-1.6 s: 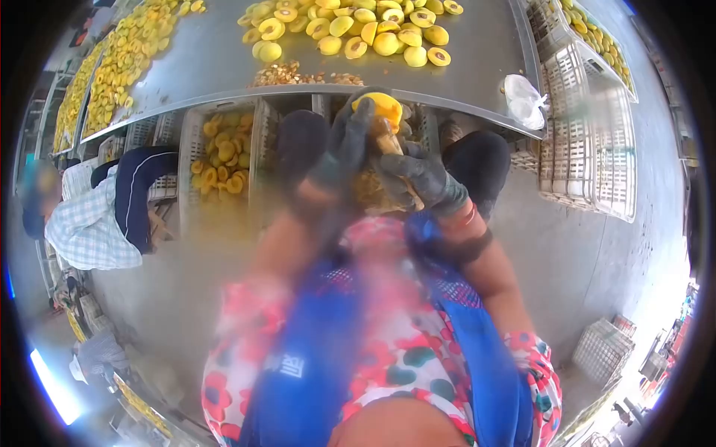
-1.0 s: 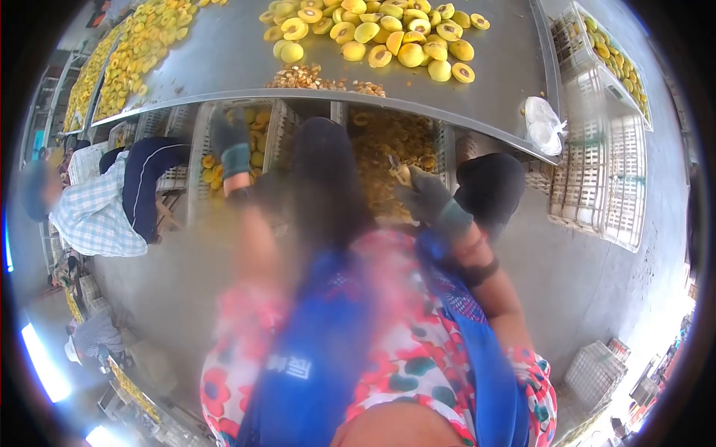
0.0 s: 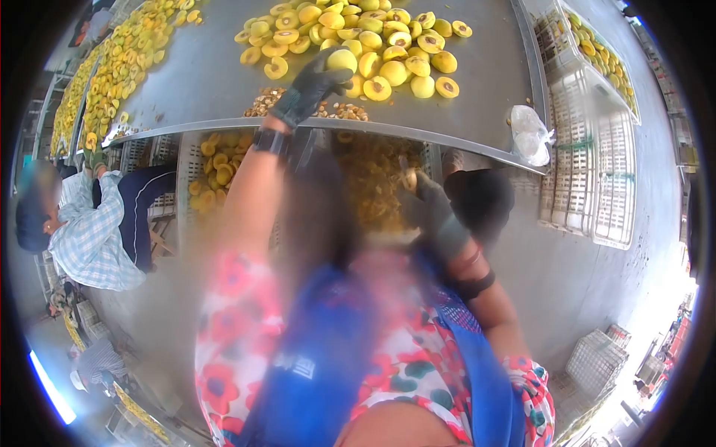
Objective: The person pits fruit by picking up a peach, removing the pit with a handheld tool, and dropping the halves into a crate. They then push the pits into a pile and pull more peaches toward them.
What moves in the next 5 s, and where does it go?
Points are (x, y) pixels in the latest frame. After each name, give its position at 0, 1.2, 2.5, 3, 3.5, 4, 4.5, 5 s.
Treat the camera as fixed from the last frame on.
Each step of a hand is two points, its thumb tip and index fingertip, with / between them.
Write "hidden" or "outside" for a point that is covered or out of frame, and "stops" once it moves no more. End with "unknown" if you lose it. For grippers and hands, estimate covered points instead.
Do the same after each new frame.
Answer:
wooden-handled pitting tool: (408, 177) (410, 201) (389, 217) (408, 193) (421, 193) (412, 185) (403, 205) (390, 224)
yellow peach half: (341, 63) (403, 189) (283, 165) hidden hidden hidden hidden hidden
yellow peach half: (377, 88) (377, 88) (377, 88) (377, 88) (383, 96) (395, 163) (407, 193) (396, 199)
left hand: (349, 79)/(348, 63) (380, 170)/(403, 162) (277, 159)/(280, 149) (330, 97)/(318, 79) (382, 99)/(373, 79) (395, 157)/(400, 143) (387, 169)/(416, 168) (403, 198)/(414, 172)
right hand: (400, 191)/(404, 184) (397, 221)/(400, 204) (385, 233)/(382, 232) (399, 209)/(402, 207) (411, 208)/(414, 204) (402, 202)/(406, 191) (388, 222)/(383, 210) (387, 249)/(382, 246)

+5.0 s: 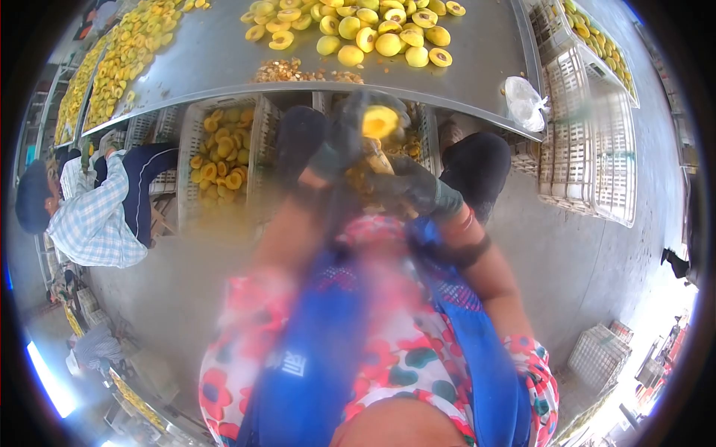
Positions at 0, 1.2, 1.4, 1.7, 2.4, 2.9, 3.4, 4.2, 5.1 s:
wooden-handled pitting tool: (378, 160) (396, 139) (407, 124) (406, 115) (398, 145) (388, 146) (391, 136) (404, 122) (401, 129)
yellow peach half: (388, 45) (373, 39) (376, 51) (388, 87) (393, 114) (310, 92) hidden hidden hidden
yellow peach half: (350, 56) (350, 56) (350, 56) (350, 56) (350, 56) (350, 56) (350, 56) (367, 63) (388, 100)
left hand: (384, 115)/(398, 102) (375, 43)/(361, 31) (376, 53)/(370, 41) (383, 90)/(381, 73) (389, 112)/(395, 96) (297, 84)/(302, 78) (245, 91)/(232, 82) (361, 81)/(366, 66) (386, 97)/(390, 88)
right hand: (375, 183)/(370, 183) (390, 154)/(396, 148) (398, 138)/(408, 135) (395, 129)/(403, 119) (390, 157)/(388, 165) (378, 161)/(378, 166) (380, 150)/(384, 150) (393, 136)/(399, 135) (387, 139)/(383, 134)

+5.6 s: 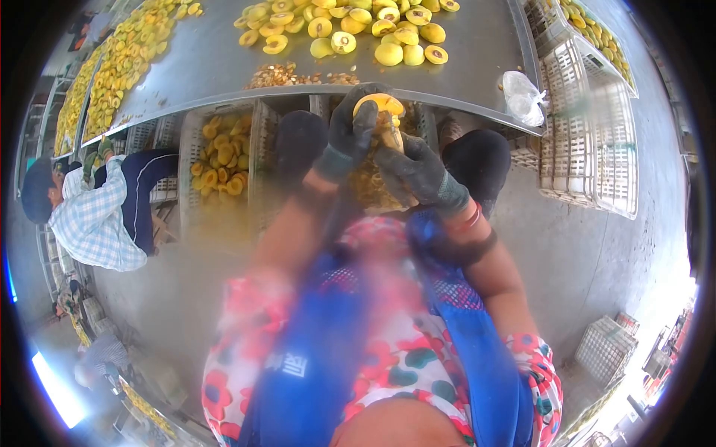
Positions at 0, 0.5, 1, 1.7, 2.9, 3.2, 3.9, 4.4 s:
wooden-handled pitting tool: (392, 136) (382, 147) (375, 144) (401, 146) (420, 136) (399, 131) (400, 140) (394, 145)
yellow peach half: (379, 108) (376, 116) (375, 114) (260, 114) hidden hidden hidden hidden
yellow peach half: (343, 42) (343, 42) (343, 42) (343, 42) (352, 51) (361, 78) (381, 114) (382, 120)
left hand: (372, 103)/(383, 96) (373, 116)/(381, 102) (351, 96)/(381, 106) (257, 119)/(247, 109) (356, 54)/(342, 43) (367, 82)/(363, 78) (385, 112)/(375, 93) (384, 117)/(382, 99)
right hand: (382, 154)/(380, 161) (374, 161)/(376, 171) (368, 160)/(368, 170) (394, 156)/(395, 166) (407, 139)/(408, 141) (389, 141)/(388, 144) (389, 156)/(382, 152) (386, 161)/(381, 165)

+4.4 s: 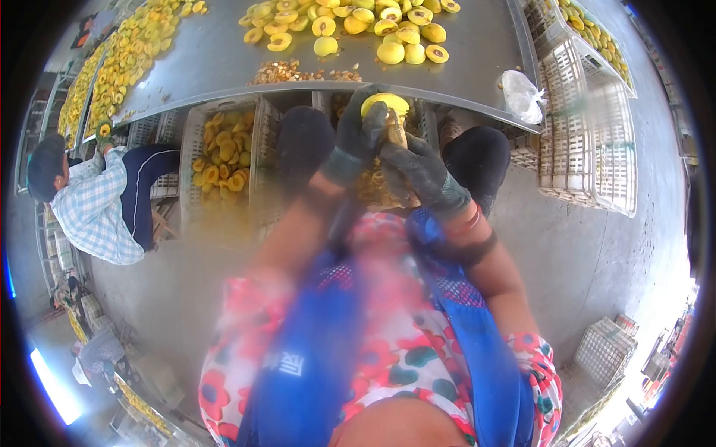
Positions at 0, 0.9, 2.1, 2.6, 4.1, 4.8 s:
wooden-handled pitting tool: (396, 134) (385, 145) (379, 125) (382, 122) (393, 118) (390, 123)
yellow peach half: (385, 108) (375, 113) (209, 125) hidden hidden hidden
yellow-green peach half: (326, 46) (326, 46) (326, 46) (326, 46) (369, 86) (373, 91)
left hand: (386, 107)/(385, 91) (379, 114)/(378, 94) (201, 121)/(206, 123) (316, 46)/(311, 37) (372, 91)/(366, 75) (374, 98)/(367, 72)
right hand: (388, 149)/(383, 154) (380, 154)/(374, 166) (371, 143)/(372, 147) (376, 131)/(378, 141) (379, 135)/(378, 118) (377, 141)/(371, 132)

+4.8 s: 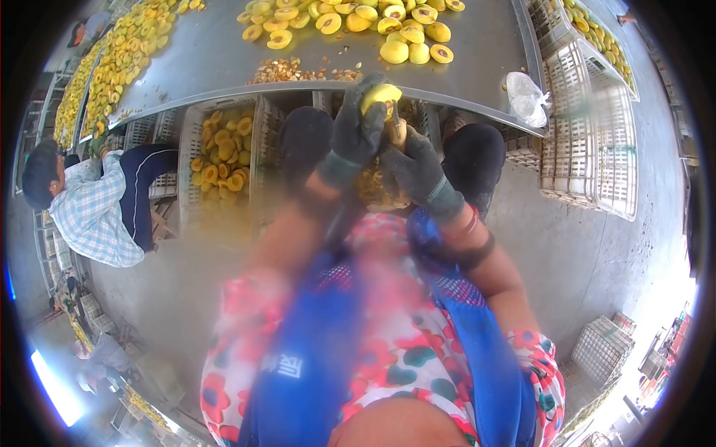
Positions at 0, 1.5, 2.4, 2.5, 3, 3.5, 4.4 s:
wooden-handled pitting tool: (397, 131) (392, 145) (388, 136) (393, 134) (420, 130) (408, 120) (396, 136)
yellow-green peach half: (381, 98) (386, 116) hidden hidden hidden hidden hidden
yellow peach half: (394, 51) (394, 51) (394, 51) (394, 51) (400, 43) (389, 97) (395, 108)
left hand: (381, 106)/(375, 78) (383, 118)/(394, 103) (295, 64)/(277, 55) (366, 60)/(355, 42) (409, 45)/(405, 43) (374, 85)/(387, 76) (380, 94)/(392, 93)
right hand: (384, 149)/(378, 140) (390, 161)/(386, 166) (381, 152)/(382, 143) (385, 151)/(386, 142) (409, 144)/(413, 138) (401, 133)/(414, 126) (384, 154)/(381, 147)

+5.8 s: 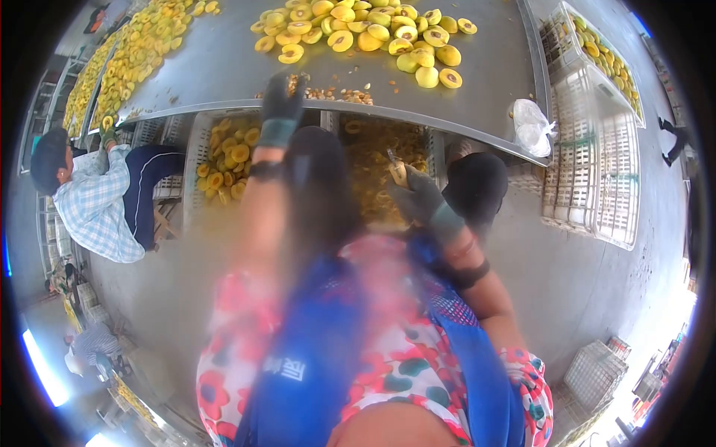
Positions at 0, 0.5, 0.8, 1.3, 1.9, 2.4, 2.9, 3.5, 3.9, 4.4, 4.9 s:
wooden-handled pitting tool: (397, 171) (423, 170) (421, 167) (415, 151) (411, 161) (404, 160) (400, 170) (368, 181) (393, 161) (403, 166) (421, 142)
yellow peach half: (423, 57) (408, 64) (399, 69) (399, 124) (401, 132) (398, 132) (399, 143) (324, 127) hidden hidden hidden
pale green peach half: (407, 63) (393, 83) (384, 96) stops
pale green peach half: (426, 77) (427, 78) (418, 96) stops
left hand: (303, 78)/(290, 68) (419, 68)/(438, 60) (402, 73)/(404, 63) (393, 114)/(401, 102) (400, 132)/(401, 111) (394, 132)/(393, 115) (394, 137)/(402, 122) (311, 129)/(318, 119) (231, 117)/(210, 110) (397, 55)/(397, 37) (413, 66)/(406, 62)
right hand: (390, 189)/(391, 181) (414, 184)/(417, 179) (412, 180)/(415, 173) (401, 168)/(405, 158) (398, 170)/(394, 164) (387, 173)/(389, 162) (390, 195)/(390, 198) (364, 199)/(361, 202) (383, 174)/(382, 177) (395, 184)/(396, 184) (412, 150)/(411, 158)

